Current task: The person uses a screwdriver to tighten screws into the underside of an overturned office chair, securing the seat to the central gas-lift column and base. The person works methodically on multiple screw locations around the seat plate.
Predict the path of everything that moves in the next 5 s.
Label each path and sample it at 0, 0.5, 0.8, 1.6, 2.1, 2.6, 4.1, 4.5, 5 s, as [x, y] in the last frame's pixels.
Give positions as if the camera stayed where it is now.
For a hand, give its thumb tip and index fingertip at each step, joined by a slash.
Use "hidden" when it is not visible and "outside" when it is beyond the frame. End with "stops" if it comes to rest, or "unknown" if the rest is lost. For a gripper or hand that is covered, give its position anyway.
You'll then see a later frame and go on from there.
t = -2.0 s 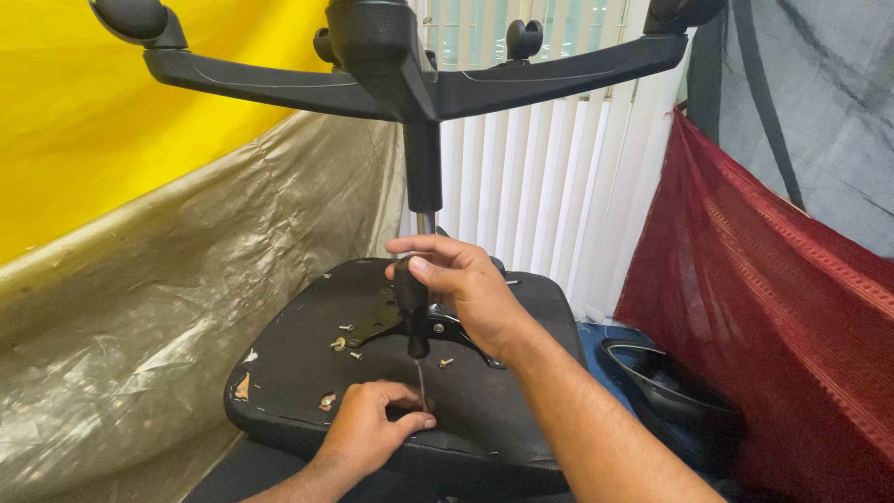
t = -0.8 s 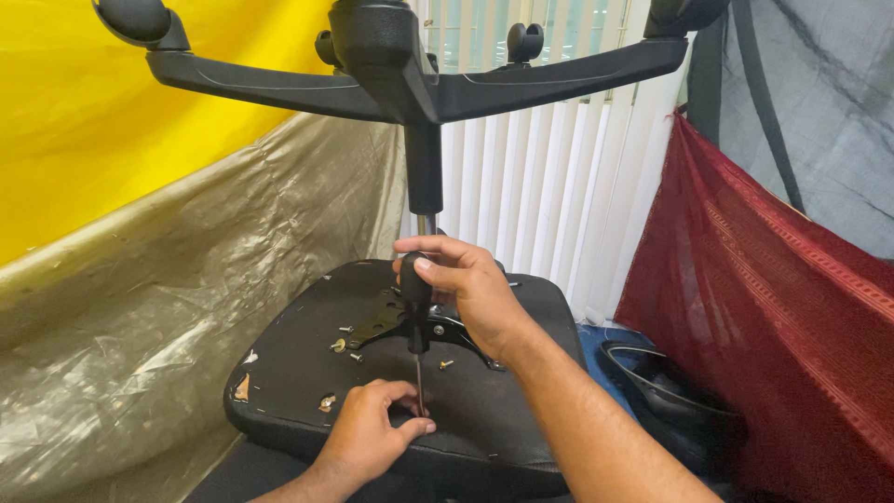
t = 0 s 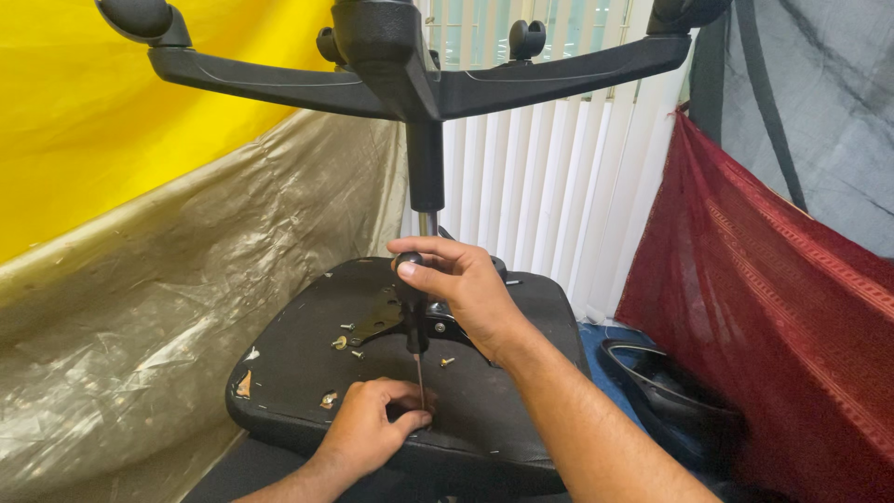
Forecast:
right hand: [402, 271]/[391, 248] [411, 265]/[394, 244] [399, 275]/[391, 249] [396, 277]/[385, 255] [408, 264]/[395, 246] [403, 269]/[398, 243] [411, 260]/[401, 242] [404, 267]/[399, 250] [420, 254]/[403, 245]

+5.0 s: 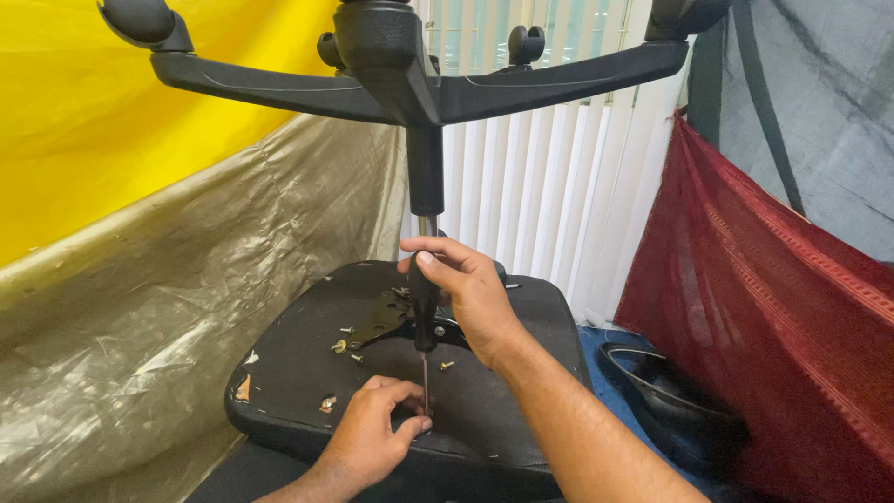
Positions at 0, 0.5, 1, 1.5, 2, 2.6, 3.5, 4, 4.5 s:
right hand: [421, 259]/[404, 249] [419, 258]/[402, 247] [418, 262]/[407, 249] [411, 267]/[408, 253] [415, 261]/[408, 248] [419, 264]/[404, 248] [405, 269]/[404, 255] [407, 266]/[398, 255] [419, 254]/[395, 251]

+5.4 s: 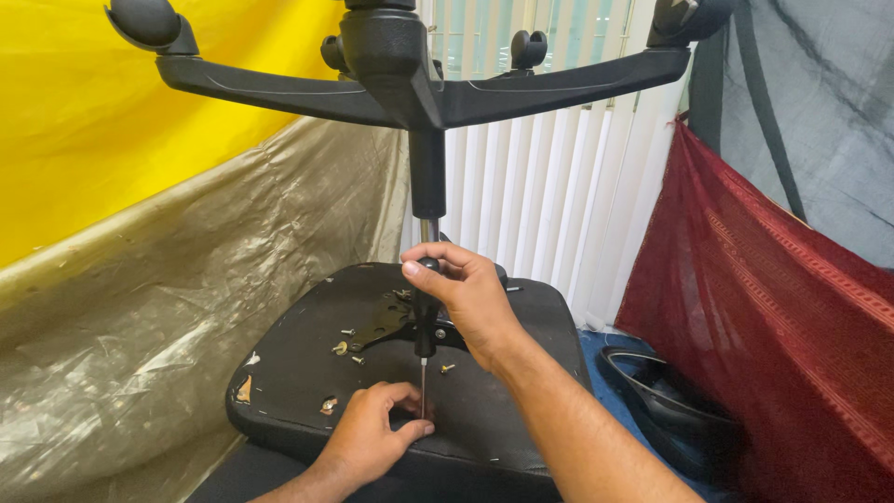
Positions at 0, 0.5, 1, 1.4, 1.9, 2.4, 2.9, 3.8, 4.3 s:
black-handled screwdriver: [426, 327] [418, 332] [422, 335] [424, 335] [420, 333] [419, 333] [423, 331] [422, 324] [464, 284]
left hand: [428, 430]/[425, 414] [431, 433]/[428, 414] [430, 434]/[428, 413] [429, 435]/[428, 415] [428, 436]/[428, 411] [428, 434]/[424, 420] [422, 436]/[428, 418] [423, 430]/[423, 403] [414, 406]/[419, 383]
right hand: [406, 269]/[403, 261] [418, 263]/[393, 265] [419, 262]/[395, 265] [402, 274]/[397, 272] [419, 257]/[395, 267] [411, 271]/[398, 257] [403, 277]/[397, 261] [414, 268]/[407, 250] [465, 226]/[463, 205]

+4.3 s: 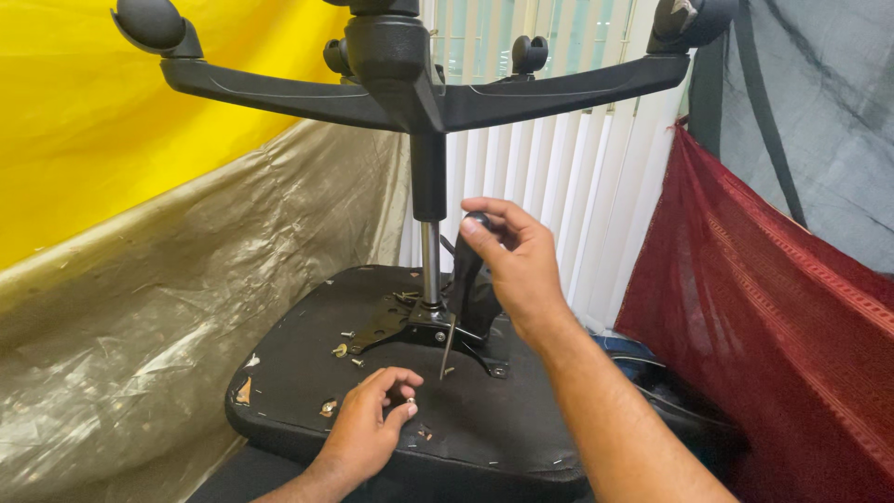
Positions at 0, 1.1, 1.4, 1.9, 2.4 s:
black-handled screwdriver: [462, 284] [468, 315] [469, 316] [487, 314] [480, 308]
left hand: [413, 406]/[418, 383] [295, 366]/[265, 332] [276, 380]/[249, 359] [283, 395]/[238, 374] [277, 398]/[239, 379]
right hand: [463, 225]/[462, 204] [446, 274]/[443, 258] [453, 273]/[448, 256] [475, 260]/[465, 248] [466, 255]/[457, 243]

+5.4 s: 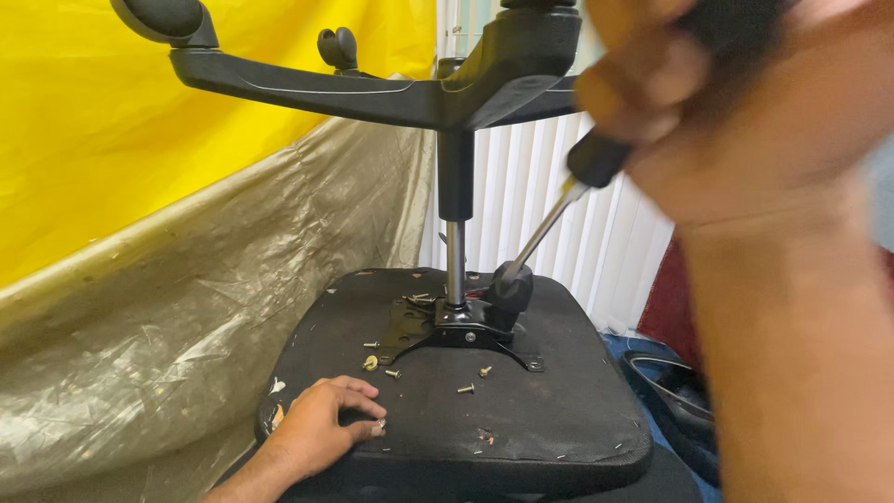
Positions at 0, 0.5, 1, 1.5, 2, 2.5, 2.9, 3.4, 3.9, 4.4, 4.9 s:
black-handled screwdriver: [608, 147] [465, 320] [419, 334] [398, 345] [389, 342] [390, 334] [391, 327] [397, 334] [391, 338] stops
left hand: [378, 433]/[381, 414] [377, 439]/[392, 417] [380, 442]/[386, 422] [379, 440]/[381, 424] [375, 438]/[380, 424] [375, 432]/[375, 417] [395, 456]/[382, 402] [392, 478]/[393, 401] [371, 483]/[386, 400] [406, 442]/[394, 391] [416, 413]/[411, 364]
right hand: outside/[644, 13] [481, 232]/[466, 262] [443, 262]/[428, 282] [410, 274]/[395, 293] [385, 271]/[371, 276] [377, 284]/[374, 260] [382, 279]/[380, 246] [378, 291]/[383, 250] [369, 297]/[377, 252] [363, 299]/[373, 250] [373, 301]/[374, 249]

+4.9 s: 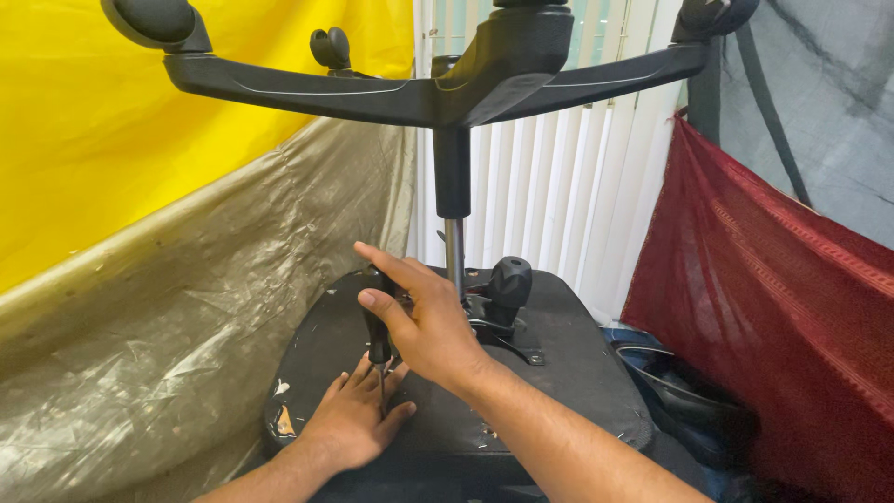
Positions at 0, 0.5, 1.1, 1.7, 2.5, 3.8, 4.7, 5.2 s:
left hand: [410, 409]/[402, 360] [408, 411]/[399, 366] [407, 410]/[403, 362] [405, 409]/[404, 364] [403, 409]/[404, 362] [402, 407]/[409, 369] [404, 407]/[410, 369] [400, 411]/[413, 376]
right hand: [363, 297]/[361, 245] [356, 304]/[369, 261] [362, 310]/[354, 264] [369, 297]/[371, 267] [368, 298]/[370, 277] [380, 294]/[382, 253] [371, 296]/[367, 274] [368, 296]/[367, 282]

